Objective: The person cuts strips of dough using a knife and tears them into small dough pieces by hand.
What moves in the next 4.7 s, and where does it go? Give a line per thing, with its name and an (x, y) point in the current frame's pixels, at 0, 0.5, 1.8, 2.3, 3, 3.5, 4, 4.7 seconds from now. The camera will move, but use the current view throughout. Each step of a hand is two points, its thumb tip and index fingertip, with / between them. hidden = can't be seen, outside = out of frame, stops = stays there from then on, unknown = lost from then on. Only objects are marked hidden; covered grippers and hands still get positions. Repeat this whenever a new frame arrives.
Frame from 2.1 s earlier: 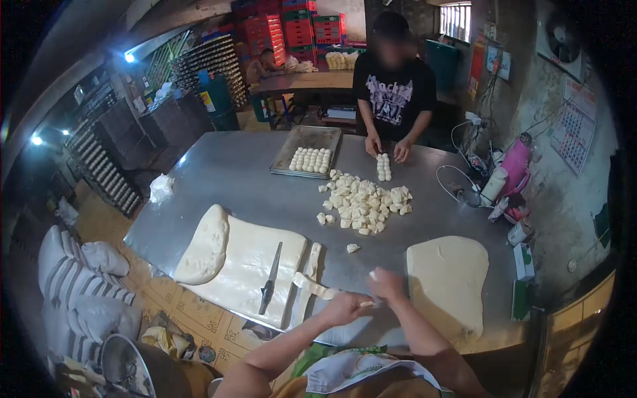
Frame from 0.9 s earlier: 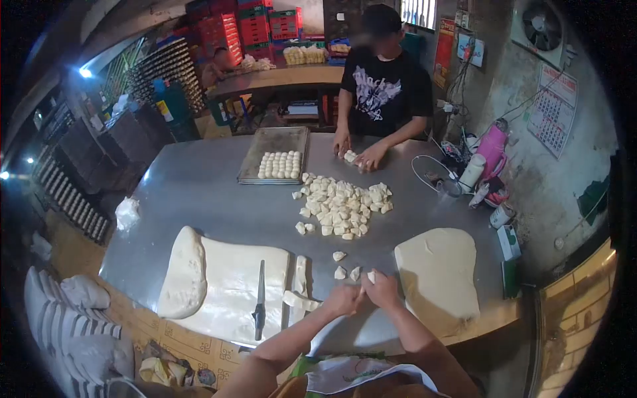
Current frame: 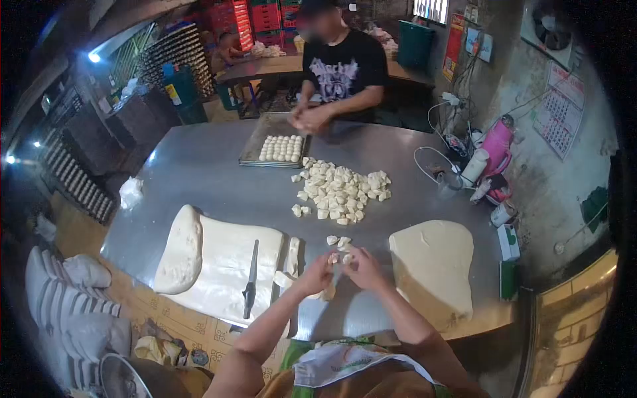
long dough strip: (318, 293) (317, 298) (298, 288) (307, 298) (318, 309) (294, 289) (296, 292) (308, 302)
pink towel: hidden hidden hidden hidden hidden (409, 379) outside outside
small dough piece: hidden hidden (365, 278) (370, 262) stops
left hand: (343, 279)/(350, 268) (360, 303)/(365, 293) (343, 312)/(351, 310) (347, 326)/(345, 318) (346, 329)/(341, 325) (341, 325)/(342, 319) (316, 322)/(316, 319) (334, 330)/(332, 324)
right hand: (349, 266)/(355, 254) (364, 279)/(373, 273) (359, 290)/(365, 280) (527, 325)/(528, 323) unknown

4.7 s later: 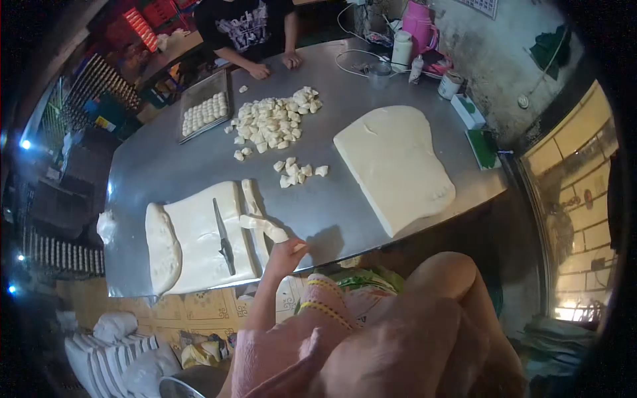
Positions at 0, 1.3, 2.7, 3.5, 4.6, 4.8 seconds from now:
long dough strip: (271, 230) (265, 229) (341, 205) hidden (252, 223) (268, 218)
pink towel: (314, 348) (427, 273) (548, 299) hidden hidden hidden
left hand: (307, 248)/(305, 244) (317, 241)/(318, 239) (351, 210)/(351, 211) (386, 220)/(381, 214) (305, 194)/(294, 162) (281, 196)/(281, 176)
right hand: (383, 389)/(331, 371) (409, 232)/(386, 211) (514, 265)/(508, 236) unknown

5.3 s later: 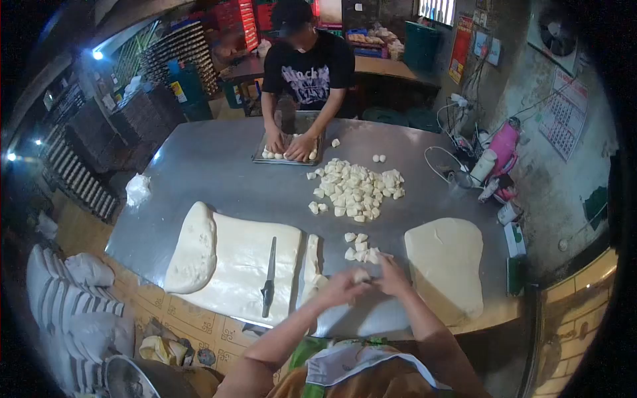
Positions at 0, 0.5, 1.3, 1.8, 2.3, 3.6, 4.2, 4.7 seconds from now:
long dough strip: (320, 284) (345, 295) (337, 287) (357, 282) (376, 295) (373, 297) (380, 298) (369, 277)
left hand: (362, 291)/(371, 277) (373, 303)/(382, 292) (357, 280)/(362, 272) (364, 289)/(369, 280) (372, 297)/(374, 289) (370, 300)/(381, 291) (373, 300)/(379, 290) (351, 285)/(363, 274)
right hand: (368, 267)/(375, 258) (381, 282)/(388, 276) (363, 278)/(372, 271) (369, 275)/(380, 264) (370, 281)/(378, 270) (376, 280)/(384, 277) (377, 279)/(383, 272) (365, 278)/(373, 272)

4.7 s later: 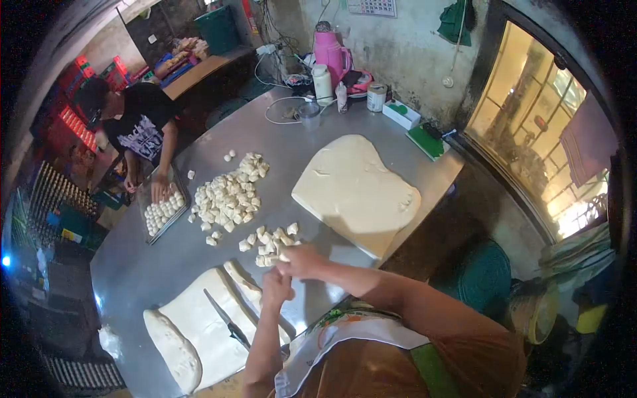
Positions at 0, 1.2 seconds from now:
long dough strip: (249, 291) (267, 293)
left hand: (280, 277)/(279, 261) (233, 274)/(230, 268)
right hand: (273, 268)/(277, 256) (290, 311)/(273, 291)

